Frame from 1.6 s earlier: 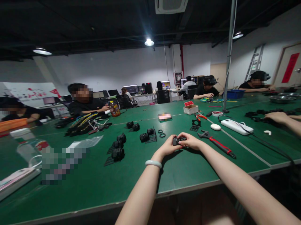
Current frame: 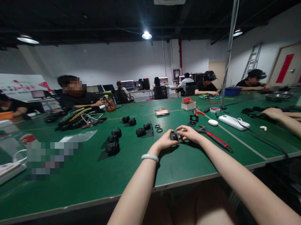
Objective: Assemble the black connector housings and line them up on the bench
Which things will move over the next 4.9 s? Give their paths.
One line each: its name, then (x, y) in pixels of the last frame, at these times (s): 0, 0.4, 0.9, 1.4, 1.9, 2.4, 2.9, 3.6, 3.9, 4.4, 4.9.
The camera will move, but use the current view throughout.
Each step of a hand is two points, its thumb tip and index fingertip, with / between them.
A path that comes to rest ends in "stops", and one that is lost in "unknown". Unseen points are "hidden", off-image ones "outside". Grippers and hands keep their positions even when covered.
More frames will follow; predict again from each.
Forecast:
right hand: (179, 134)/(177, 131) (179, 139)/(176, 133) (179, 140)/(177, 133) (179, 140)/(179, 135) (179, 140)/(179, 134) (179, 139)/(178, 135) (178, 133)/(178, 135) (178, 131)/(178, 133) (178, 130)/(179, 135) (178, 129)/(178, 135) (180, 135)/(178, 134)

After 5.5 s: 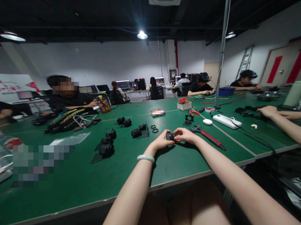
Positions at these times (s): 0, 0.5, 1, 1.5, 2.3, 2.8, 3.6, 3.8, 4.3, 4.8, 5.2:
right hand: (176, 139)/(174, 135) (176, 138)/(175, 134) (176, 138)/(173, 133) (174, 133)/(175, 139) (174, 132)/(175, 138) (176, 138)/(174, 132) (174, 133)/(177, 140) (175, 130)/(174, 134) (176, 139)/(174, 134) (176, 138)/(174, 133) (177, 140)/(174, 133)

